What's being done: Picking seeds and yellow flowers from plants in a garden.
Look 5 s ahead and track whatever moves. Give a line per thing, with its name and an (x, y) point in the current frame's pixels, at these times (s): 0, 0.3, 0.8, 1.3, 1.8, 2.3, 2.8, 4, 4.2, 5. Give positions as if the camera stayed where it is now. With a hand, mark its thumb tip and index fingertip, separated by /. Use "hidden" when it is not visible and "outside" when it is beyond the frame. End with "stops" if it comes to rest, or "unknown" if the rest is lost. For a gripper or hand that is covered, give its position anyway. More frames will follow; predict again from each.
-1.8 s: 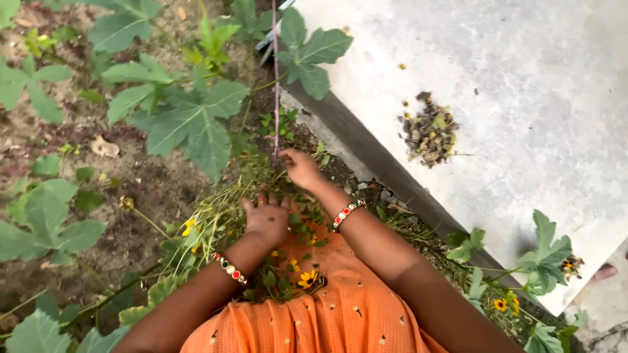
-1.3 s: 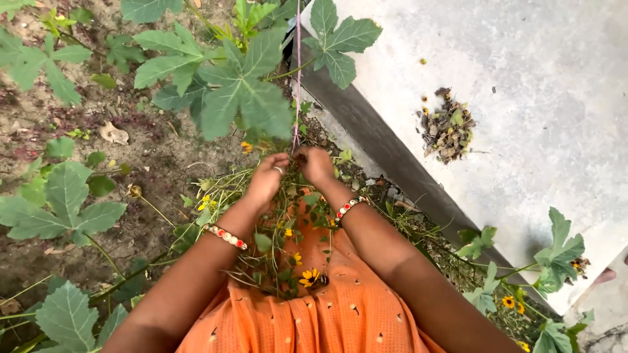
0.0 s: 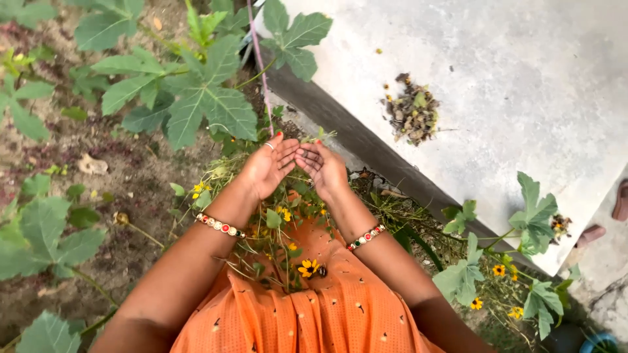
leafy plant with yellow flowers: (265, 211) (265, 211) (265, 211) (265, 211) (244, 212) (265, 215) (266, 212) (261, 205) (261, 204) (244, 205)
left hand: (279, 134)/(296, 141) (337, 127)/(345, 133) (428, 115)/(423, 122) (348, 123)/(340, 118) (254, 178)/(247, 154) (268, 200)/(251, 158) (266, 200)/(265, 180) (273, 200)/(278, 191) (274, 201)/(277, 193) (273, 191)/(280, 177)
right hand: (316, 143)/(304, 146) (371, 135)/(350, 136) (451, 134)/(424, 129) (440, 135)/(416, 134) (282, 155)/(274, 145) (269, 175)/(270, 171) (278, 175)/(281, 175) (291, 162)/(294, 165) (288, 147)/(285, 149) (264, 148)/(265, 149)

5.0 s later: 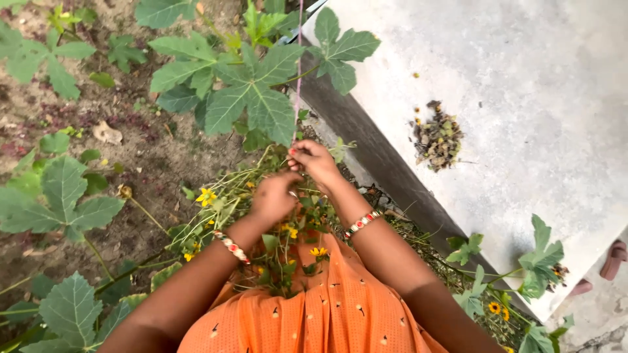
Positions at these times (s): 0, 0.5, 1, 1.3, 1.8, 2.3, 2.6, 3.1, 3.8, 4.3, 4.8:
leafy plant with yellow flowers: (270, 208) (285, 237) (314, 245) (314, 245) (314, 245) (314, 245) (314, 245) (258, 209) (270, 191) (286, 181) (286, 181)
small green seed head: hidden hidden hidden (314, 189) (366, 190) hidden hidden hidden hidden hidden hidden
wilted yellow flower head: (253, 161) (253, 161) (253, 161) (253, 161) (253, 161) (253, 161) (253, 161) (256, 208) (309, 233) (318, 263) (331, 278)
left hand: (292, 196)/(301, 185) (307, 174)/(313, 180) (301, 176)/(306, 176) (298, 167)/(307, 171) (347, 160)/(360, 170) (346, 182)/(349, 166) (329, 179)/(329, 162) (289, 175)/(277, 153) (303, 173)/(307, 162) (306, 160)/(315, 163) (300, 159)/(308, 164)
right hand: (290, 153)/(290, 154) (313, 183)/(310, 176) (312, 189)/(312, 186) (320, 189)/(316, 184) (386, 175)/(364, 179) (463, 160)/(452, 164) (420, 147)/(417, 141) (277, 150)/(254, 132) (311, 168)/(307, 155) (324, 178)/(315, 167) (328, 165)/(314, 166)

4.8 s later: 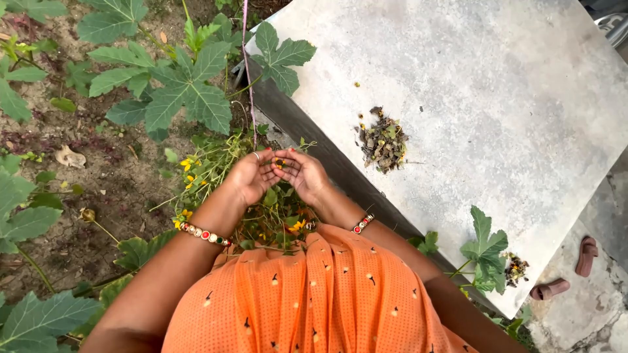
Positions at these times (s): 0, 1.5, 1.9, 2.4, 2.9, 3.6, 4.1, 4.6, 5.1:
leafy plant with yellow flowers: (250, 191) (250, 191) (250, 191) (250, 191) (236, 177) (260, 172) (262, 165) stops
left hand: (267, 150)/(275, 154) (377, 133)/(374, 138) (402, 113)/(394, 123) (334, 124)/(335, 112) (243, 163)/(247, 142) (235, 192)/(250, 171) (248, 190)/(261, 176) (248, 193)/(264, 182) (267, 153)/(268, 128)
right hand: (292, 150)/(280, 153) (377, 139)/(368, 135) (430, 123)/(408, 131) (345, 153)/(340, 145) (259, 210)/(239, 181) (298, 199)/(288, 176) (285, 140)/(279, 132) (264, 147)/(276, 136) (276, 150)/(276, 138)

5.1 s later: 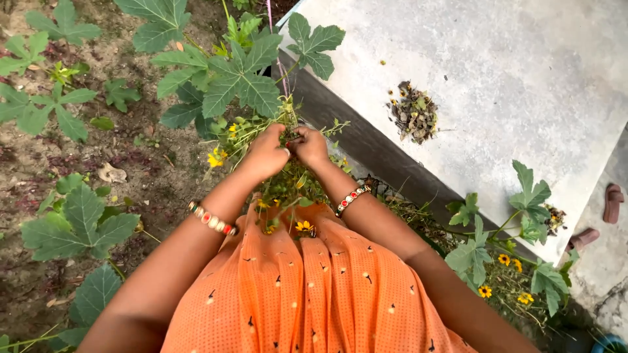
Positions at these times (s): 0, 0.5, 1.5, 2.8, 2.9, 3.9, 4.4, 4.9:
leafy plant with yellow flowers: (277, 160) (282, 158) (283, 162) (289, 160) (289, 160) (298, 159) (288, 151) (280, 142)
left hand: (282, 151)/(281, 125) (281, 149)/(285, 138) (283, 146)/(289, 152) (291, 165)/(297, 156) (293, 165)/(299, 155) (275, 163)/(297, 144) (269, 168)/(269, 166) (276, 142)/(276, 150)
right hand: (291, 145)/(290, 133) (299, 145)/(292, 137) (300, 155)/(297, 155) (308, 156)/(307, 156) (308, 158)/(307, 158) (349, 141)/(346, 143) (306, 189)/(300, 194) (294, 160)/(289, 155)

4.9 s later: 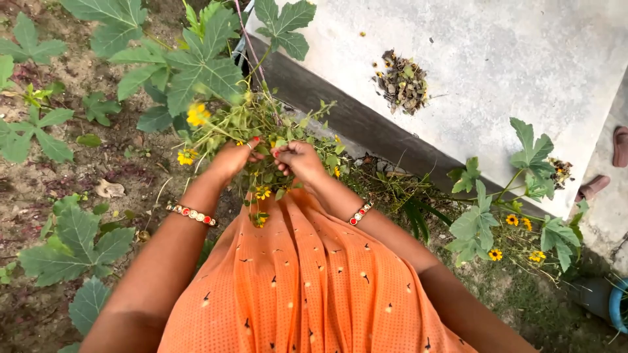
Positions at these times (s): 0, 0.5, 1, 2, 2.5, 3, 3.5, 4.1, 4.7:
leafy plant with yellow flowers: (260, 139) (257, 136) (260, 134) (298, 119) (298, 119) (298, 119) (260, 138) (255, 124) (294, 117)
left hand: (258, 139)/(261, 147) (262, 143)/(254, 155) (261, 148)/(251, 147) (416, 129)/(419, 130) (437, 85)/(439, 99) (396, 138)/(389, 120) (289, 187)/(290, 182) (254, 140)/(270, 126) (286, 126)/(284, 101)
right hand: (279, 155)/(273, 151) (278, 135)/(270, 138) (298, 138)/(288, 138) (452, 129)/(424, 124) (473, 85)/(436, 99) (405, 105)/(392, 103) (301, 160)/(295, 162) (295, 153)/(289, 129) (329, 126)/(332, 100)

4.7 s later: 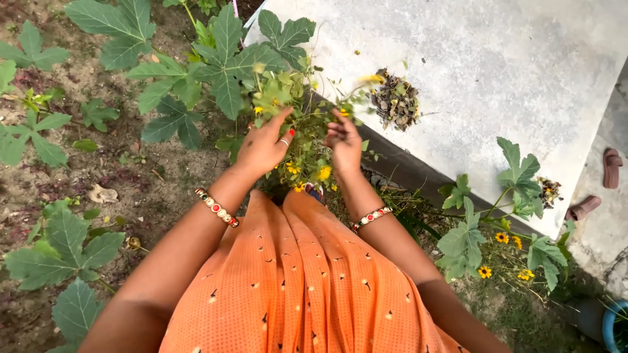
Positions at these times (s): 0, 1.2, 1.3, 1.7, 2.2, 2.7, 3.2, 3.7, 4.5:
leafy plant with yellow flowers: (296, 127) (289, 133) (286, 133) (284, 128) (282, 128) (284, 133) (284, 137) (296, 130) (296, 130)
left hand: (289, 136)/(288, 112) (291, 131)/(288, 132) (289, 129)/(282, 126) (288, 136)/(286, 141) (286, 136)/(283, 144) (286, 141)/(291, 149) (286, 153)/(290, 155) (307, 161)/(314, 153) (413, 105)/(412, 113)
right hand: (330, 137)/(333, 112) (314, 138)/(321, 132) (316, 138)/(317, 134) (296, 148)/(296, 136) (295, 151)/(295, 147) (291, 143)/(289, 149) (296, 156)/(294, 159) (321, 158)/(318, 159) (419, 119)/(418, 114)

